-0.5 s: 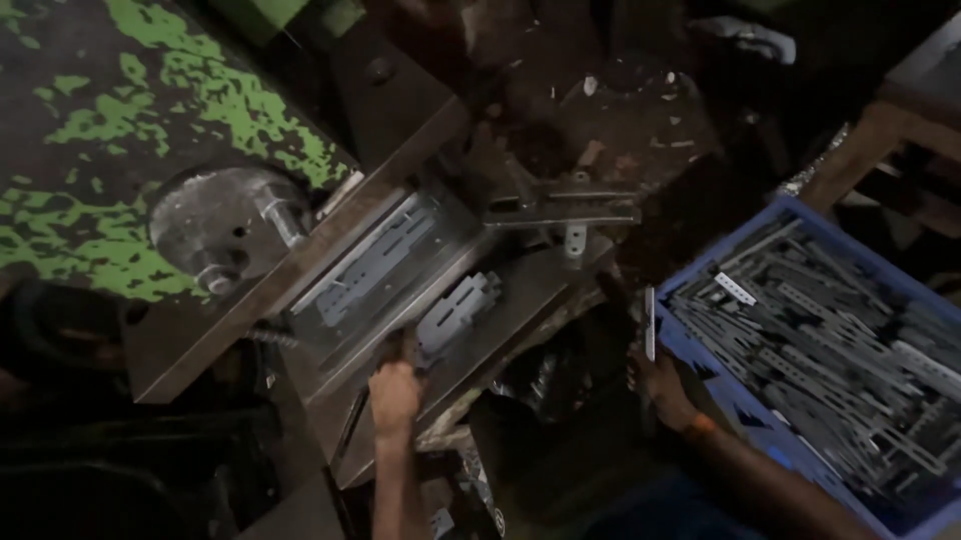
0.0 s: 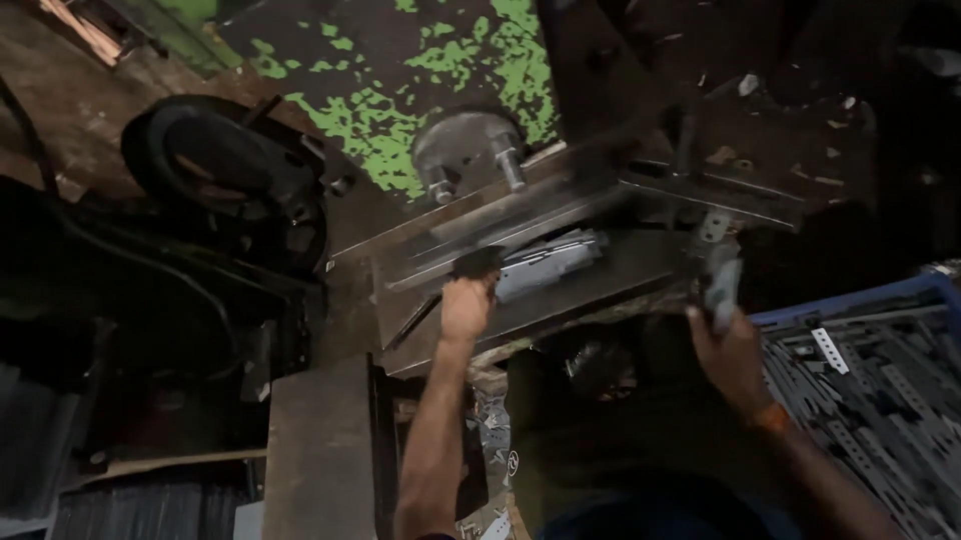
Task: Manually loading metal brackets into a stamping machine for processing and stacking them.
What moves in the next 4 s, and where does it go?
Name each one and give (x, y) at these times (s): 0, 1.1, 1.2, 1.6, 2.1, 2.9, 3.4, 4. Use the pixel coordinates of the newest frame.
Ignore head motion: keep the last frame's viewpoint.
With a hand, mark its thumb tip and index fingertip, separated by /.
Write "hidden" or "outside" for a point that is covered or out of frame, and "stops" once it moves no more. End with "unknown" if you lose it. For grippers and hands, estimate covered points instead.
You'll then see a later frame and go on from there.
bunch of stamped metal brackets: (722, 288) (697, 357) (686, 380) (697, 383) (690, 314) (514, 245) (733, 362) (695, 373)
slotted grey metal bracket: hidden hidden hidden hidden hidden hidden (495, 182) (494, 213)
left hand: (490, 294)/(498, 269) (478, 217)/(482, 193) (486, 217)/(487, 192) (527, 305)/(508, 271) (497, 284)/(505, 277) (494, 300)/(497, 281) (490, 213)/(492, 192) (527, 292)/(513, 278)
right hand: (696, 314)/(705, 326) (696, 347)/(677, 352) (700, 366)/(676, 370) (711, 392)/(686, 372) (671, 324)/(686, 310) (531, 259)/(518, 236) (744, 356)/(717, 347) (694, 369)/(684, 362)

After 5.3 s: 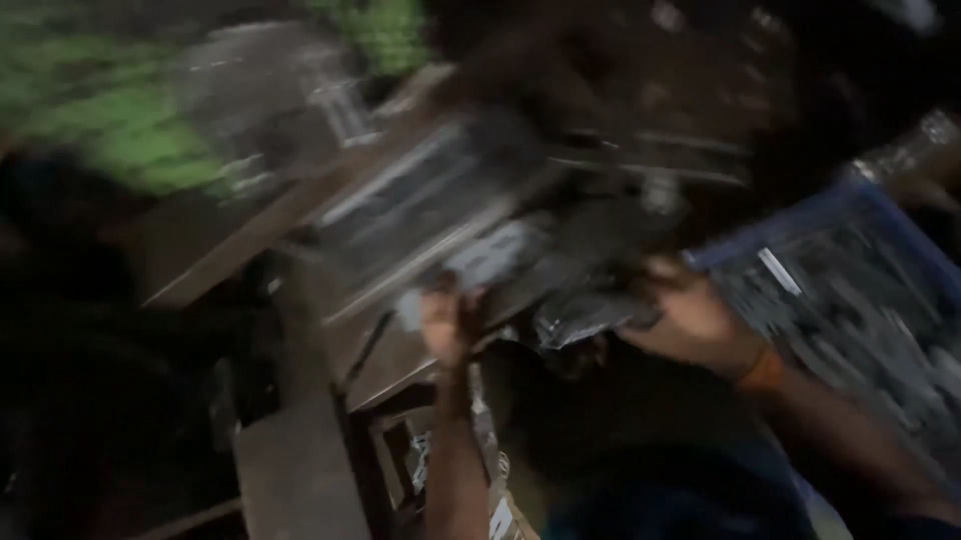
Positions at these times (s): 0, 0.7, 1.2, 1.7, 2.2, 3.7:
bunch of stamped metal brackets: (638, 291) (771, 418) (845, 375) hidden hidden hidden
left hand: (473, 292)/(449, 280) (490, 318)/(475, 308) (482, 315)/(461, 305) (481, 311)/(458, 301) (490, 318)/(485, 302) (457, 296)/(436, 256)
right hand: (623, 316)/(626, 279) (761, 442)/(780, 434) (852, 396)/(851, 405) (799, 391)/(817, 385) (754, 385)/(767, 369) (615, 354)/(607, 336)

